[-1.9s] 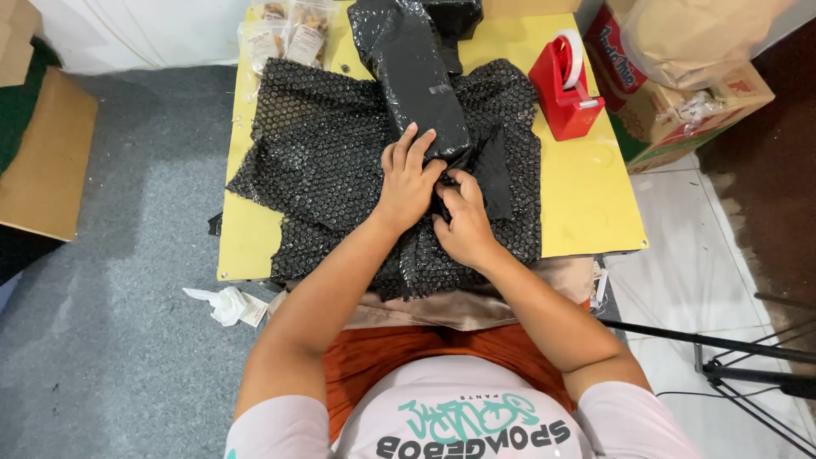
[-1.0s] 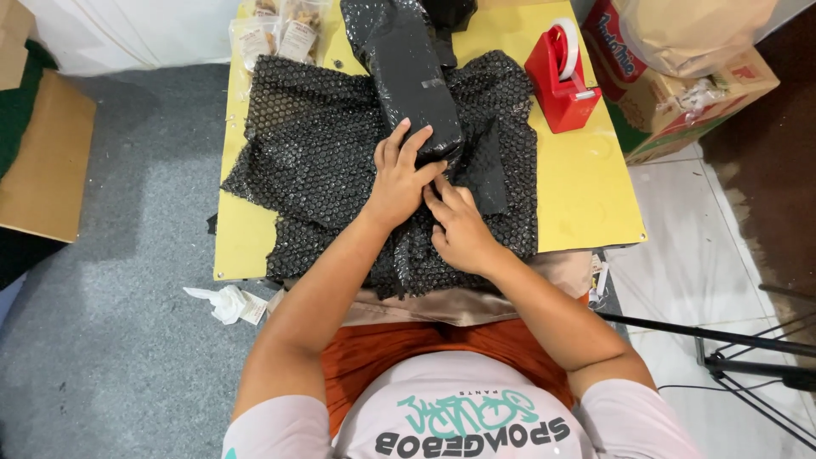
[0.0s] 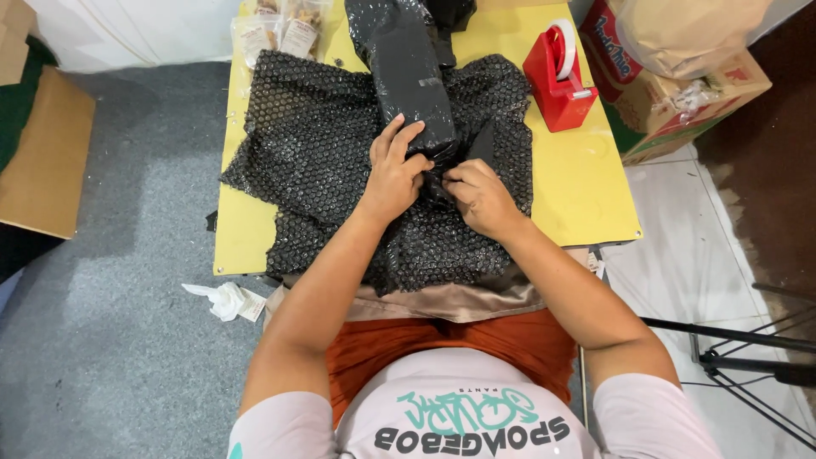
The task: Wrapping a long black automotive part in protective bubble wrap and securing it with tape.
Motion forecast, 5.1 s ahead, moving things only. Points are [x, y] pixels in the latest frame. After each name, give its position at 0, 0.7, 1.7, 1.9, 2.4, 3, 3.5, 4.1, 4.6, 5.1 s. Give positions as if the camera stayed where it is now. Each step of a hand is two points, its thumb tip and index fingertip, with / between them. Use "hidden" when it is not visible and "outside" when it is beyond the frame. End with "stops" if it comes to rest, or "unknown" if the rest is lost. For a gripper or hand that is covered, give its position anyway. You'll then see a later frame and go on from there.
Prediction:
left hand: [425, 159]/[426, 165] [413, 195]/[432, 167] [416, 171]/[416, 162] [412, 172]/[418, 163] [419, 175]/[417, 166] [427, 169]/[413, 160] [425, 171]/[412, 156] [425, 164]/[411, 158] [429, 175]/[416, 155] [427, 166]/[414, 160]
right hand: [452, 187]/[447, 188] [453, 184]/[445, 185] [445, 164]/[455, 156] [443, 166]/[456, 157] [444, 170]/[454, 162] [423, 163]/[430, 162] [428, 164]/[431, 163] [427, 168]/[439, 160] [428, 163]/[437, 165] [426, 166]/[433, 159]

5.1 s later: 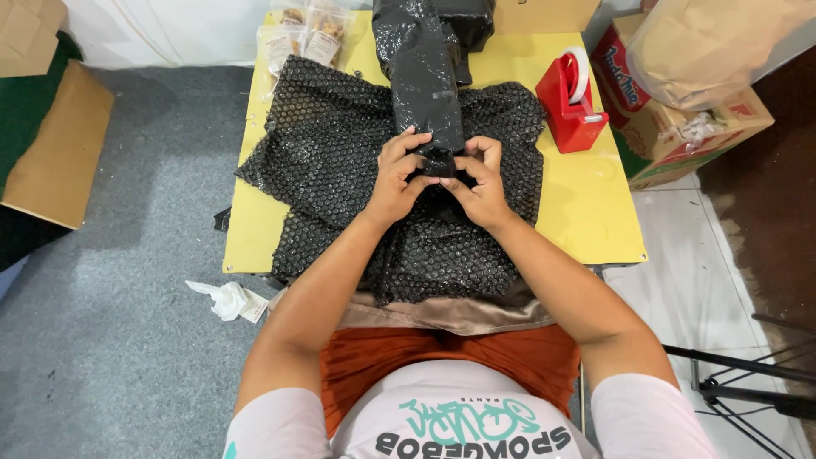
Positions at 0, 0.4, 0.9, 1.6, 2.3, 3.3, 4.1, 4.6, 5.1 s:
left hand: [442, 177]/[429, 170] [430, 184]/[423, 153] [427, 166]/[432, 149] [423, 161]/[406, 167] [434, 163]/[428, 169] [430, 169]/[425, 171] [438, 182]/[434, 150] [435, 184]/[439, 161] [434, 184]/[440, 165]

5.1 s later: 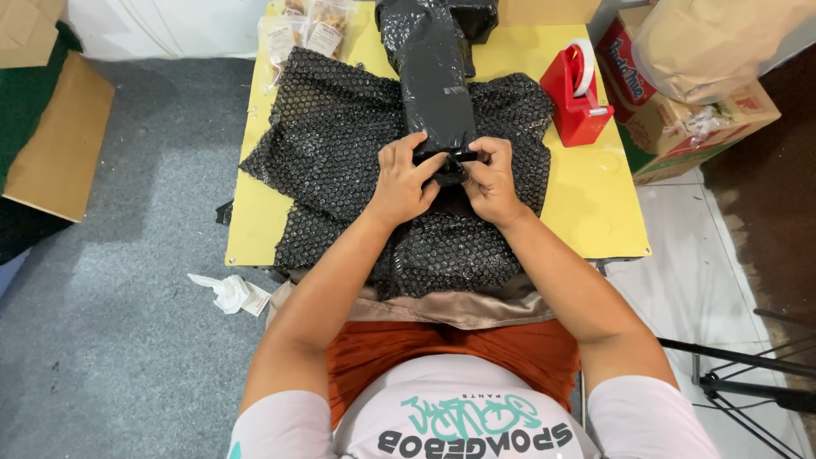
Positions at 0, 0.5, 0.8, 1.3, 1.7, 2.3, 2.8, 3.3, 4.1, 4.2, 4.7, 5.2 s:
left hand: [437, 177]/[444, 157] [439, 177]/[451, 158] [441, 178]/[447, 159] [446, 178]/[444, 156] [444, 174]/[447, 153] [441, 167]/[438, 153] [448, 169]/[432, 162] [443, 167]/[426, 168] [446, 172]/[428, 166] [447, 174]/[427, 154] [446, 181]/[438, 164] [443, 174]/[433, 167]

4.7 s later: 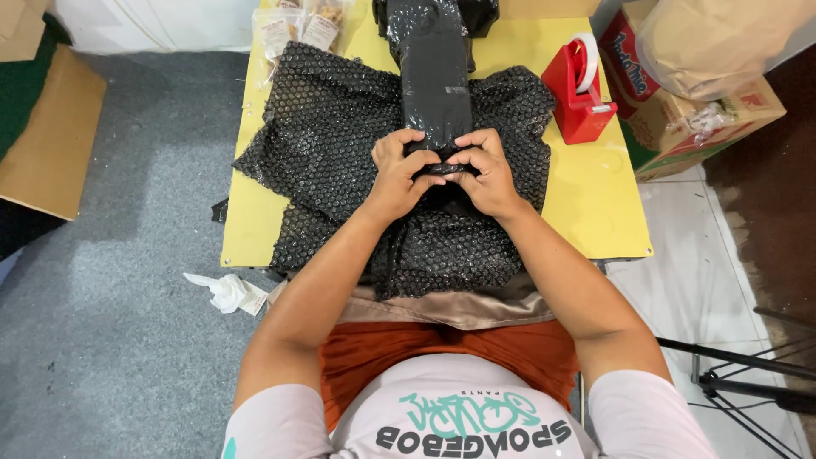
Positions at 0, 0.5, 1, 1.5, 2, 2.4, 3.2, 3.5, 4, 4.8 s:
left hand: [444, 179]/[436, 162] [441, 173]/[432, 165] [441, 170]/[428, 165] [439, 166]/[430, 147] [433, 158]/[432, 149] [439, 164]/[439, 150] [430, 156]/[431, 146] [431, 151]/[432, 144] [443, 152]/[436, 145] [440, 149]/[434, 138]
right hand: [445, 172]/[451, 160] [443, 172]/[450, 158] [444, 178]/[454, 156] [448, 164]/[457, 156] [447, 164]/[456, 150] [450, 160]/[457, 156] [453, 150]/[458, 140] [455, 153]/[462, 136] [450, 154]/[456, 131] [611, 87]/[607, 81]

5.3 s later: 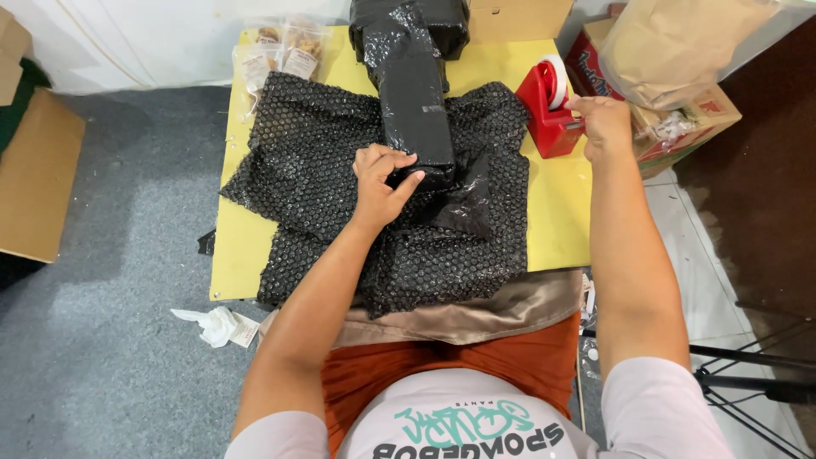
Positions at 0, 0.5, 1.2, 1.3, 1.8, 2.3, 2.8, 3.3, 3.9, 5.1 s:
strip of clear tape: hidden [573, 115] [570, 129] [570, 128] [571, 149] [571, 148] [411, 176] [396, 183] [398, 184] [405, 192]
right hand: [565, 96]/[569, 104] [584, 131]/[589, 131] [580, 145]/[577, 150] [583, 143]/[578, 148] [574, 155]/[580, 152] [572, 156]/[574, 156] [414, 184]/[415, 184] [393, 186]/[401, 197] [395, 187]/[402, 194] [410, 199]/[402, 190]

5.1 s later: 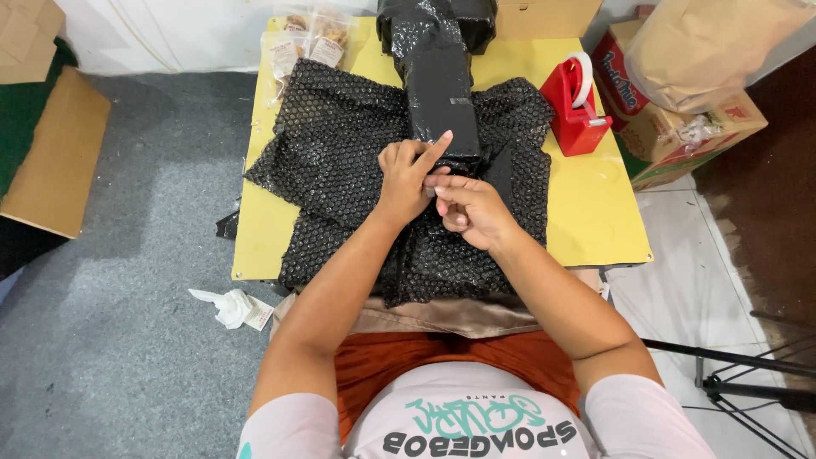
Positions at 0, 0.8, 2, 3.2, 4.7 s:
strip of clear tape: [432, 182] [436, 169] [427, 164] stops
left hand: [449, 169]/[448, 138] [440, 168]/[444, 134] [442, 171]/[437, 165] stops
right hand: [438, 189]/[428, 180] [459, 183]/[440, 170] [426, 172]/[422, 160] [426, 173]/[441, 166] [426, 172]/[432, 173]

